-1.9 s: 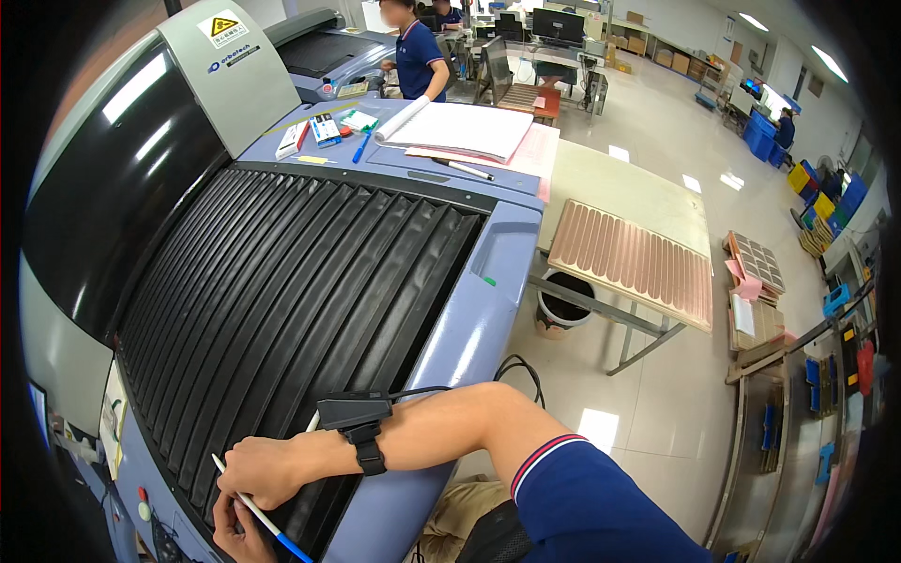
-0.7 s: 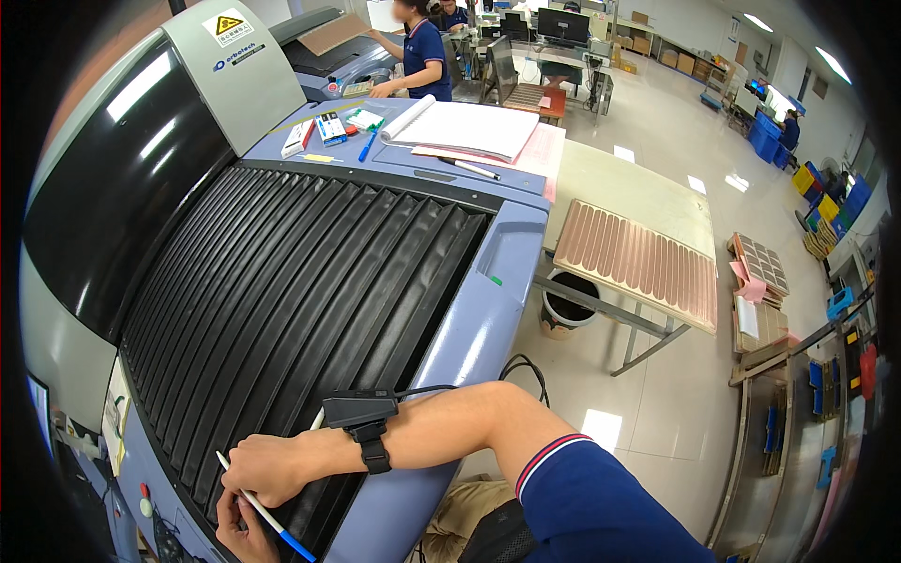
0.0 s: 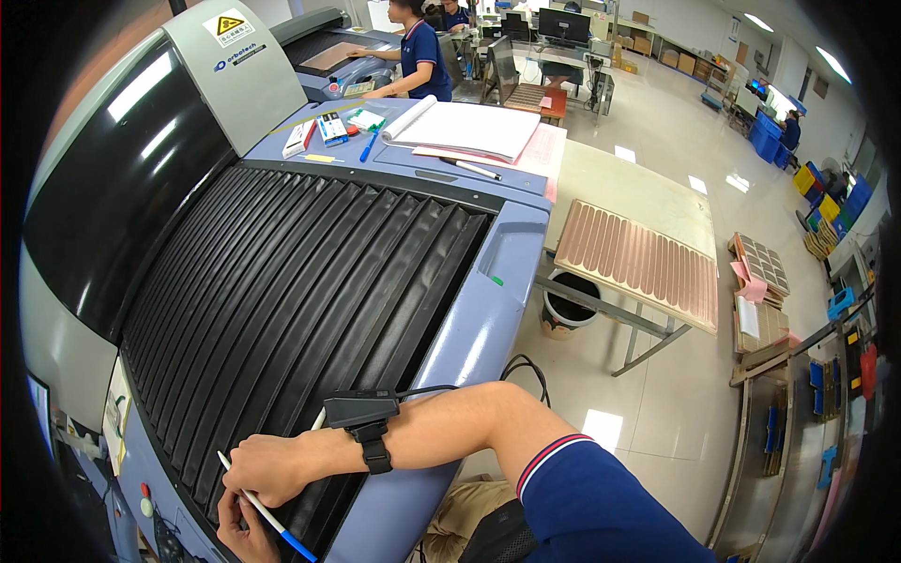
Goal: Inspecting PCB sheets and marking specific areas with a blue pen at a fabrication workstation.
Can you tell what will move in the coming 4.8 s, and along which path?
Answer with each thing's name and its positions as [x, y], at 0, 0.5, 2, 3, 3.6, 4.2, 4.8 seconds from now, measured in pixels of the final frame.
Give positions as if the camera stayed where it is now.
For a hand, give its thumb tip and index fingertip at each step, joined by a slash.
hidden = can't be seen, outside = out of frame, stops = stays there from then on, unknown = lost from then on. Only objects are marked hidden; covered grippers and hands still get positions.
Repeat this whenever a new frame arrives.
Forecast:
white pen with blue cap: [266, 514] [267, 513] [268, 513] [256, 451] [272, 407] [259, 215] [282, 381]
copper PCB sheet: hidden hidden hidden [176, 340] [196, 398] [207, 243] [211, 394]
left hand: [244, 497]/[232, 483] [244, 498]/[231, 483] [244, 497]/[232, 483] [209, 506]/[200, 503] [190, 505]/[172, 500] [197, 493]/[173, 486] [240, 484]/[209, 482]
right hand: [259, 495]/[255, 488] [258, 495]/[255, 489] [263, 498]/[257, 489] [237, 442]/[230, 433] [272, 418]/[249, 391] [227, 235]/[216, 257] [266, 390]/[265, 373]

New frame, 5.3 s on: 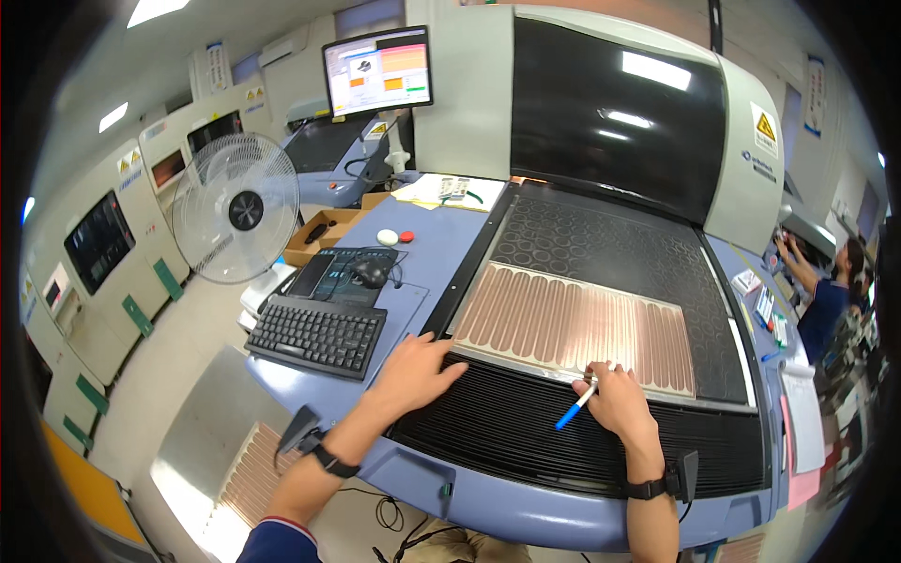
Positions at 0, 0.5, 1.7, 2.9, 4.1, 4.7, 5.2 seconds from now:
copper PCB sheet: [574, 327] [602, 334] hidden hidden hidden hidden hidden
left hand: [461, 368]/[447, 344] [311, 342]/[305, 339] [559, 377]/[553, 371] stops
right hand: [579, 384]/[595, 377] [571, 382]/[588, 380] [575, 379]/[571, 374] stops

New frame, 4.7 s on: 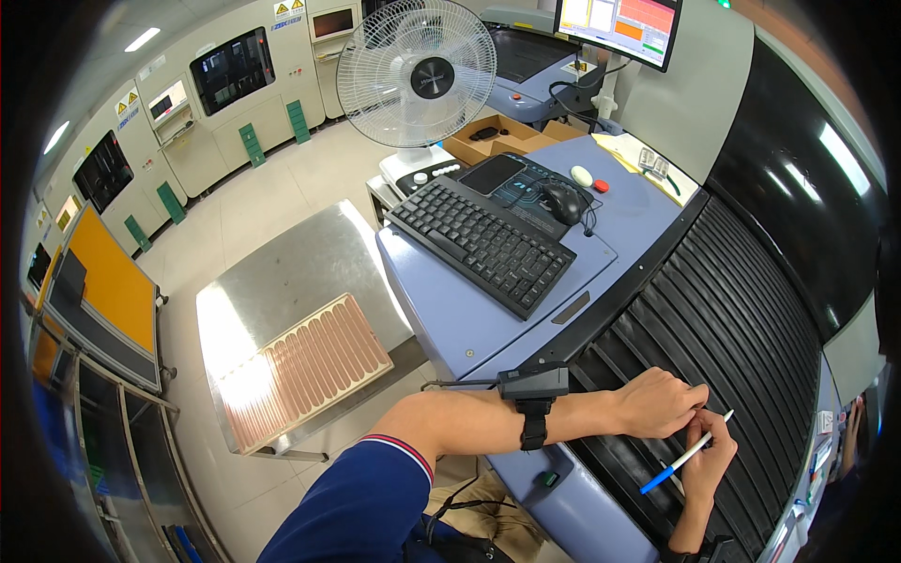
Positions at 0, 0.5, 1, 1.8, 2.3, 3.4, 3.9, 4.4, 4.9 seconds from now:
white pen with blue cap: [687, 453] [686, 455] [686, 455] [687, 455] [690, 454] [738, 441] [713, 463] outside [684, 537]
copper PCB sheet: hidden hidden hidden hidden hidden [704, 356] [718, 309] [548, 375] [542, 370]
left hand: [688, 411]/[685, 406] [686, 411]/[683, 405] [686, 412]/[681, 405] [689, 410]/[685, 404] [692, 411]/[688, 405] [652, 357]/[655, 317] [701, 403]/[688, 334] [442, 386]/[440, 339] [418, 359]/[424, 340]
right hand: [696, 421]/[697, 417] [693, 421]/[694, 419] [693, 420]/[694, 418] [695, 419]/[697, 416] [696, 420]/[698, 415] [741, 418]/[748, 409] [728, 432]/[743, 417] [686, 530]/[687, 516] [670, 518]/[664, 516]

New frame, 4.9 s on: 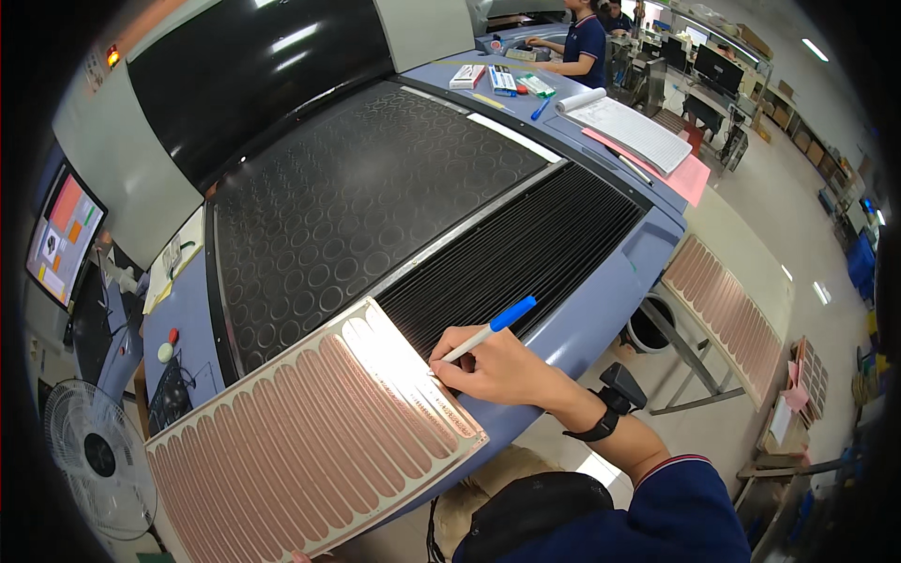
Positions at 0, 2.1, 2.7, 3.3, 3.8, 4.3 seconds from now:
white pen with blue cap: [481, 335] [532, 312] [529, 312] [720, 329] [711, 367] [822, 357]
copper PCB sheet: [313, 443] outside outside outside stops
copper PCB sheet: [725, 312] [725, 312] [725, 312] [725, 312] [732, 320] [848, 176]
left hand: [293, 556]/[283, 545] outside outside outside [259, 533]/[261, 516] [293, 549]/[279, 524]
right hand: [441, 366]/[442, 367] [483, 335]/[487, 338] [481, 336]/[483, 339] [711, 335]/[725, 323] [723, 367]/[722, 354] [821, 288]/[815, 284]

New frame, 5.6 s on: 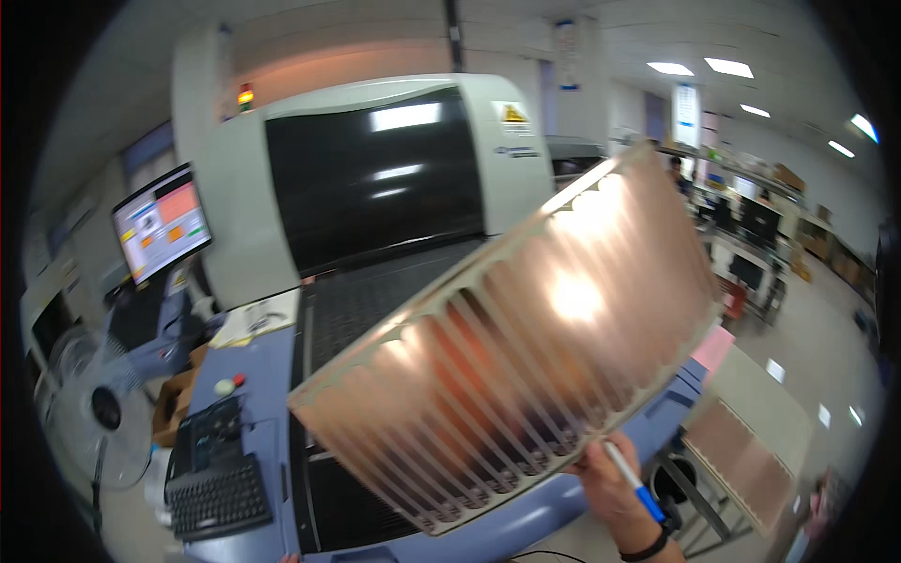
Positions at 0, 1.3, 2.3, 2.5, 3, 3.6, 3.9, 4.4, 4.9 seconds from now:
white pen with blue cap: [633, 481] [488, 412] [411, 304] [409, 342] [435, 447] [422, 455] [428, 454] [438, 457] [450, 454]
copper PCB sheet: [528, 345] [427, 403] [406, 348] [405, 347] [419, 381] [424, 381] [429, 378] [354, 323] hidden
left hand: outside/[298, 562] outside outside/[302, 562] outside outside [211, 531]/[203, 525] [221, 502]/[205, 494] [403, 436]/[400, 429] [401, 434]/[395, 431]
right hand: [595, 441]/[583, 441] [459, 396]/[483, 389] [401, 301]/[417, 295] [408, 334]/[408, 302] [419, 446]/[425, 421] [406, 456]/[418, 433] [414, 453]/[419, 429] [418, 450]/[407, 435] [424, 445]/[408, 426]

